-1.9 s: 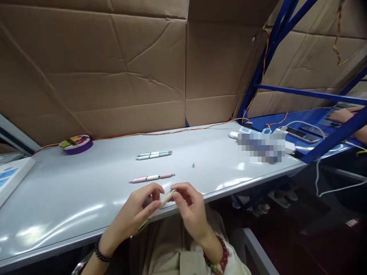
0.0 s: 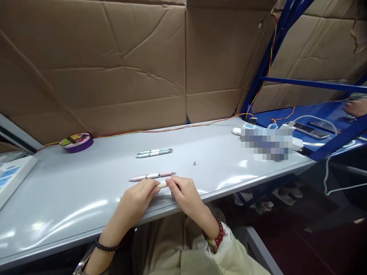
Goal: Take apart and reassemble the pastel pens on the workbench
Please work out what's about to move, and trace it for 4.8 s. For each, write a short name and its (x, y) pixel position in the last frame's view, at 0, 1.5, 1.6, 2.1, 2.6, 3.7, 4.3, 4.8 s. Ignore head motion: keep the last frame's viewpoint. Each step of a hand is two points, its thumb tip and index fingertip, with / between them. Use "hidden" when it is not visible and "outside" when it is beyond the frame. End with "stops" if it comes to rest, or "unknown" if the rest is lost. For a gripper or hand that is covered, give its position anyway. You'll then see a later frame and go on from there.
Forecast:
cream pen: (150, 189) (161, 193) (161, 193) (158, 192) (155, 193) (147, 181) (149, 176) (149, 176)
mint green pen: (154, 154) (154, 154) (154, 154) (154, 154) (154, 154) (154, 154) (154, 151) (170, 191)
small silver cone pen tip: hidden (181, 190) (181, 189) (182, 187) (186, 180) hidden hidden (200, 161)
left hand: (157, 188)/(158, 189) (169, 195)/(169, 193) (169, 195)/(168, 193) (169, 193)/(169, 193) (161, 191)/(176, 185) (164, 192)/(168, 191) (166, 193)/(172, 191) (169, 197)/(169, 192)
right hand: (167, 180)/(172, 194) (184, 186)/(179, 189) (183, 188)/(179, 190) (184, 187)/(181, 187) (190, 181)/(188, 183) unknown

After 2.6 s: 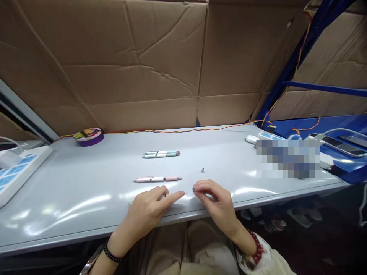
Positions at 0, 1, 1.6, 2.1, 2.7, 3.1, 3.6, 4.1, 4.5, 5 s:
cream pen: (159, 199) (153, 185) (154, 179) stops
mint green pen: (161, 156) (161, 156) (162, 153) (176, 199) (174, 195) (174, 196) (173, 192) stops
small silver cone pen tip: (194, 189) hidden hidden (209, 169) stops
left hand: (166, 198)/(182, 193) (169, 198)/(173, 198) (171, 200)/(177, 199) (174, 206)/(175, 200) (168, 198)/(175, 194) (170, 197)/(175, 194) (169, 195)/(173, 194) (169, 195)/(175, 193) stops

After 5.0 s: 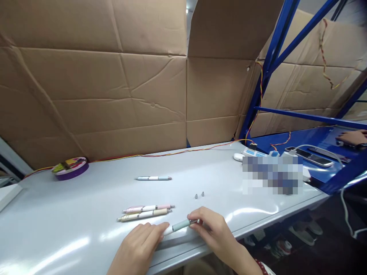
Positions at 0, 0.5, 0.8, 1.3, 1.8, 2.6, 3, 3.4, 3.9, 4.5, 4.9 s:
mint green pen: (166, 230) (152, 235) (150, 236) (146, 233) (146, 230) (145, 227) (144, 225) (145, 220) (148, 211) stops
light blue pen: (153, 178) (153, 178) (153, 178) (153, 178) (153, 178) (153, 178) (153, 178) (188, 175) (175, 232) (173, 235) (171, 230)
small silver cone pen tip: (193, 222) (181, 231) (181, 228) (199, 208) (207, 192) stops
small silver cone pen tip: hidden hidden hidden hidden hidden hidden hidden hidden hidden (201, 229) (197, 221)
left hand: (160, 238)/(168, 227) (159, 242)/(174, 230) (157, 240)/(175, 230) (148, 235)/(169, 229) (154, 232)/(171, 222) (156, 229)/(167, 223) (151, 227)/(164, 215) (159, 234)/(165, 231) (165, 240)/(169, 228) (166, 237)/(168, 237) (165, 236)/(163, 235)
right hand: (191, 223)/(187, 220) (179, 237)/(176, 231) (183, 232)/(179, 231) (204, 210)/(200, 208) (210, 193)/(206, 196) (176, 213)/(171, 210) (166, 182)/(166, 178) (209, 163)/(213, 181) (199, 216)/(210, 235) (200, 238)/(198, 234) (196, 222)/(196, 223)

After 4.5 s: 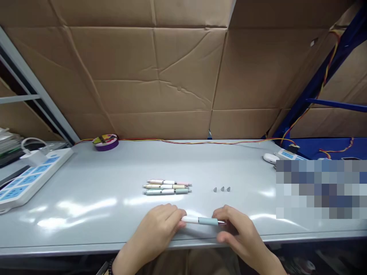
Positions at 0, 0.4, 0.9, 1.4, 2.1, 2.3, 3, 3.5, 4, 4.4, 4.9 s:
light blue pen: (190, 219) (188, 214) (186, 211) (185, 213) (178, 219) (177, 219) (175, 217) (175, 215) (174, 213) (175, 216) (174, 216)
small silver cone pen tip: (221, 222) (217, 213) (214, 210) (212, 212) (209, 217) (209, 219) (241, 195) (226, 196) stops
left hand: (185, 219)/(185, 219) (183, 218)/(180, 217) (182, 214)/(180, 218) (177, 217)/(193, 210) (181, 220)/(202, 217) (178, 222)/(201, 217) (173, 218)/(196, 211) (174, 218)/(194, 210) (175, 217)/(194, 207) (175, 221)/(197, 212) (177, 222)/(197, 212)
right hand: (221, 231)/(217, 226) (216, 214)/(215, 215) (216, 213)/(213, 215) (212, 218)/(209, 212) (210, 220)/(206, 218) (210, 221)/(206, 219) (238, 194)/(246, 212) (229, 195)/(238, 206) (232, 193)/(233, 197) (212, 218)/(207, 219) (211, 217)/(206, 214)

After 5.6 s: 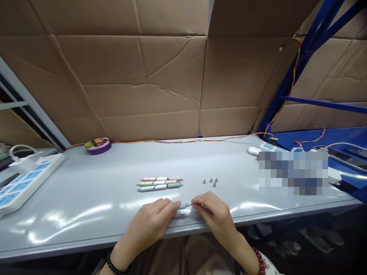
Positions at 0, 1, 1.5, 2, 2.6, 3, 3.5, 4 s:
light blue pen: (166, 209) (149, 201) (157, 201) (164, 202) (165, 206) (170, 207) (167, 211) (167, 209)
small silver cone pen tip: (204, 182) (204, 182) (204, 182) (206, 186) (195, 200) (191, 201) (190, 203) (190, 206)
left hand: (173, 211)/(179, 206) (157, 199)/(162, 191) (161, 201)/(169, 193) (167, 203)/(175, 197) (172, 207)/(179, 201) (174, 209)/(180, 203) stops
right hand: (197, 204)/(192, 205) (209, 190)/(206, 178) (211, 188)/(209, 176) (210, 189)/(207, 189) (199, 201)/(195, 201) (198, 208)/(192, 207) (196, 207)/(191, 205) (195, 207)/(190, 206)

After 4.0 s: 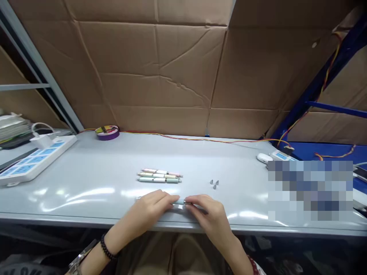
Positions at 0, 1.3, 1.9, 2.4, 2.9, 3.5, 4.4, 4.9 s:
small silver cone pen tip: (185, 202) (185, 200) (184, 201) (185, 203) (184, 208) (184, 204) (183, 209) (182, 211)
left hand: (169, 203)/(178, 198) (170, 204)/(178, 199) (171, 205)/(179, 199) (170, 206)/(179, 202) (168, 205)/(178, 202) (168, 203)/(176, 200) (166, 206)/(174, 205) (167, 209)/(171, 209)
right hand: (190, 205)/(185, 202) (187, 202)/(184, 202) (188, 204)/(183, 205) (184, 205)/(187, 209) (184, 208)/(191, 221) (184, 205)/(185, 212) (181, 210)/(181, 214) (178, 212)/(186, 225)

